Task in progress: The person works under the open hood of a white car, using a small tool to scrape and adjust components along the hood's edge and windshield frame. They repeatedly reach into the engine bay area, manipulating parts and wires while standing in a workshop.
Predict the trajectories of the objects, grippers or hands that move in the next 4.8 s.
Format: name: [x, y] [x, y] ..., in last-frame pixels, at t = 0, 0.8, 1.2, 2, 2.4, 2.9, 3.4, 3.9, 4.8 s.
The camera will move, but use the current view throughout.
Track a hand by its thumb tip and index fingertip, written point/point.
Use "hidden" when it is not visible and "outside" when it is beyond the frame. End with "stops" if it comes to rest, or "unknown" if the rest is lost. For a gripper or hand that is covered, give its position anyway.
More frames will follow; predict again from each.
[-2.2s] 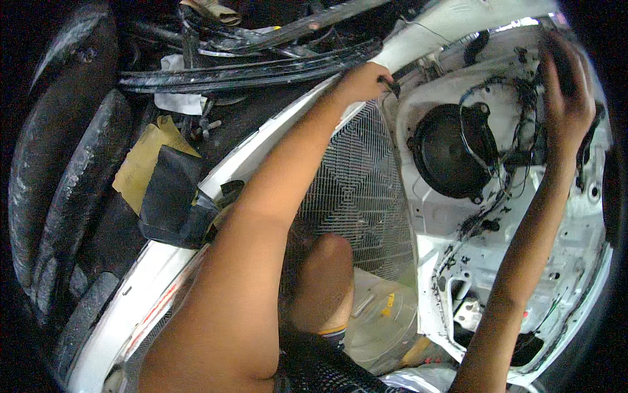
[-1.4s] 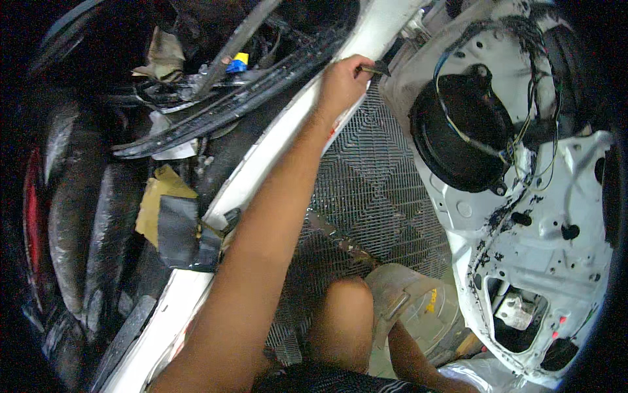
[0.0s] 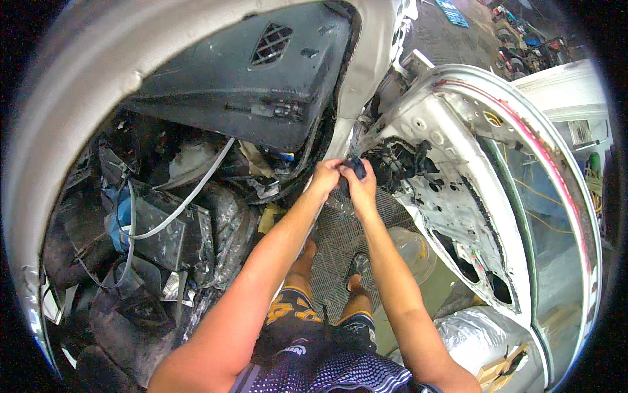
small black sandpaper piece: [343, 165] [369, 230] [346, 225] [240, 270] [239, 295] [250, 306] [312, 276] [332, 271] [416, 245]
dark navy rag: [357, 168] [402, 266] [337, 280] [250, 289] [245, 317] [260, 320] [310, 300] [307, 290] [295, 241]
left hand: [343, 168]/[347, 164] [357, 234]/[354, 225] [344, 230]/[346, 223] [248, 269]/[248, 263] [235, 300]/[235, 295] [248, 306]/[250, 304] [305, 281]/[305, 269] [401, 253]/[454, 245] [394, 259]/[446, 266]
right hand: [343, 169]/[350, 163] [393, 270]/[399, 254] [439, 280]/[431, 273] unknown

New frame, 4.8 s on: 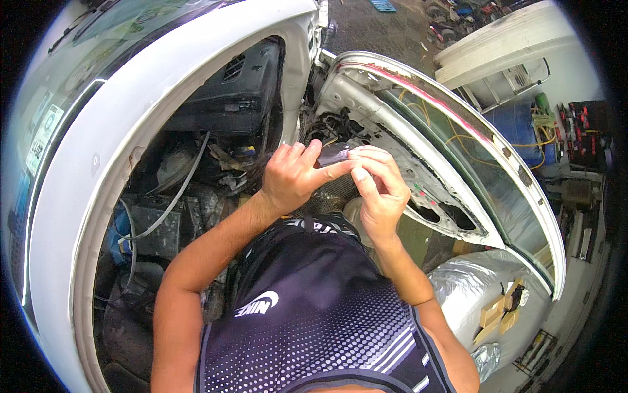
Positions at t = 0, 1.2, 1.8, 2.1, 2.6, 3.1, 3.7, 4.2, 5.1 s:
small black sandpaper piece: [334, 154] [322, 157] [320, 151] [321, 154] [322, 155] hidden hidden hidden hidden
dark navy rag: [263, 167] [250, 175] [246, 162] [244, 154] [241, 152] [318, 170] [367, 183] [369, 193] [374, 189]
left hand: [325, 169]/[356, 161] [316, 170]/[349, 161] [317, 171]/[343, 165] [316, 179]/[339, 170] [313, 176]/[347, 173] [333, 156]/[346, 115] [312, 214]/[308, 211] [277, 188]/[286, 200] [295, 200]/[304, 207]
right hand: [352, 171]/[355, 161] [364, 158]/[344, 157] [348, 175]/[342, 164] [358, 185]/[344, 171] [362, 183]/[346, 170] [374, 149]/[337, 136] [385, 165]/[378, 160] [386, 179]/[379, 172] [392, 176]/[385, 169]

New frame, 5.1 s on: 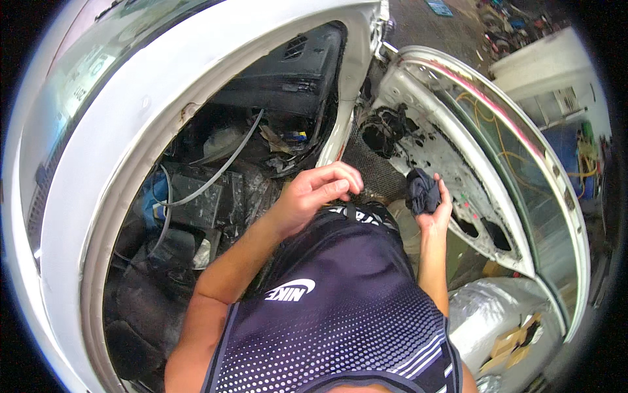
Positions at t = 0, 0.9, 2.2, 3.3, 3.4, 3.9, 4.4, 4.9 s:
small black sandpaper piece: hidden [319, 160] [425, 223] [360, 256] [365, 255] [362, 265] [373, 205] [350, 76]
dark navy rag: [422, 192] [339, 158] [409, 219] hidden hidden [429, 244] [437, 214] [368, 59]
left hand: [347, 186]/[354, 195] [323, 155]/[309, 145] [417, 215]/[413, 198] [364, 257]/[360, 251] [370, 255]/[362, 247] [364, 265]/[359, 264] [382, 200]/[377, 194] [350, 76]/[352, 73]
right hand: [441, 181]/[435, 173] [329, 135]/[324, 142] [436, 214]/[417, 203] [392, 224]/[394, 221] [390, 228]/[392, 225] [437, 235]/[429, 237] [439, 202]/[428, 190] [376, 69]/[363, 57]

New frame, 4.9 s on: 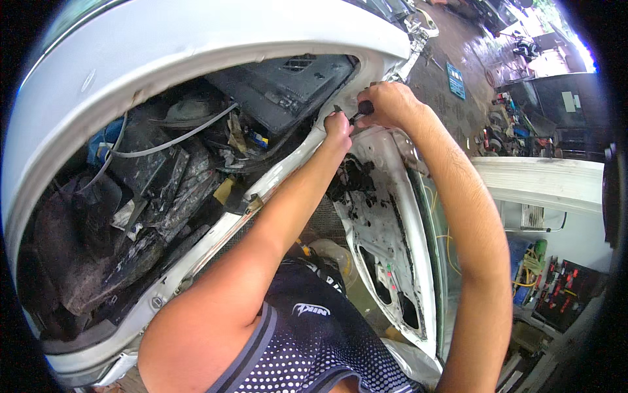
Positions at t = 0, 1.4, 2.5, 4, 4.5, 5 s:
small black sandpaper piece: [339, 111] [347, 127] [341, 121] [349, 118] [350, 118] [336, 136]
dark navy rag: [365, 107] [376, 103] [382, 98] [385, 101] [376, 95] [378, 100]
left hand: [340, 111]/[343, 109] [340, 112]/[338, 113] [344, 114]/[347, 113] [346, 112]/[349, 116] [343, 101]/[350, 94] [326, 115]/[331, 111]
right hand: [367, 120]/[362, 103] [373, 107]/[367, 94] [378, 104]/[370, 93] [375, 100]/[373, 94] [368, 98]/[365, 91] [372, 102]/[366, 92]

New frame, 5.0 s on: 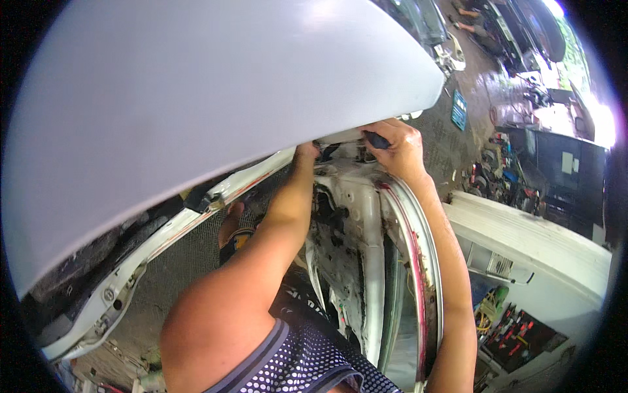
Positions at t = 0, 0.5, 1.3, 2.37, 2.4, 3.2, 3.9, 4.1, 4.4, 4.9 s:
small black sandpaper piece: [318, 148] [324, 152] [332, 143] [361, 152] [362, 151] [327, 146] [338, 132] [339, 131] [333, 134] [339, 124]
dark navy rag: [377, 140] [373, 143] [399, 128] [397, 149] [398, 150] [399, 151] [377, 175] [376, 177] [367, 174] [363, 162]
left hand: [312, 123]/[320, 118] [316, 123]/[324, 122] [338, 141]/[338, 135] [355, 154]/[356, 148] [359, 153]/[360, 149] [341, 152]/[338, 139] [342, 138]/[346, 129] [335, 138]/[335, 124] [323, 132]/[328, 120] [331, 137]/[331, 119]
right hand: [369, 140]/[365, 126] [369, 145]/[364, 129] [376, 130]/[390, 128] [378, 155]/[395, 141] [379, 155]/[396, 142] [380, 163]/[393, 144] [357, 148]/[361, 144] [352, 154]/[358, 143] [341, 149]/[350, 140] [343, 140]/[352, 129]

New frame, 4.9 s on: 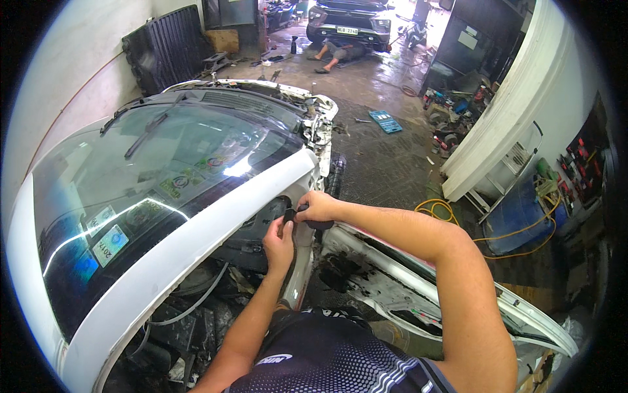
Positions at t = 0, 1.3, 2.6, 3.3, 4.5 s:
small black sandpaper piece: [289, 216] [291, 212] [334, 214] [328, 212] [323, 223]
dark navy rag: [318, 221] [317, 219] [327, 197] stops
left hand: [290, 224]/[285, 217] [292, 216]/[286, 206] [330, 218]/[333, 213] [335, 212]/[330, 219] [325, 220]/[326, 224]
right hand: [296, 221]/[300, 213] [293, 211]/[296, 211] [318, 205]/[319, 200] stops

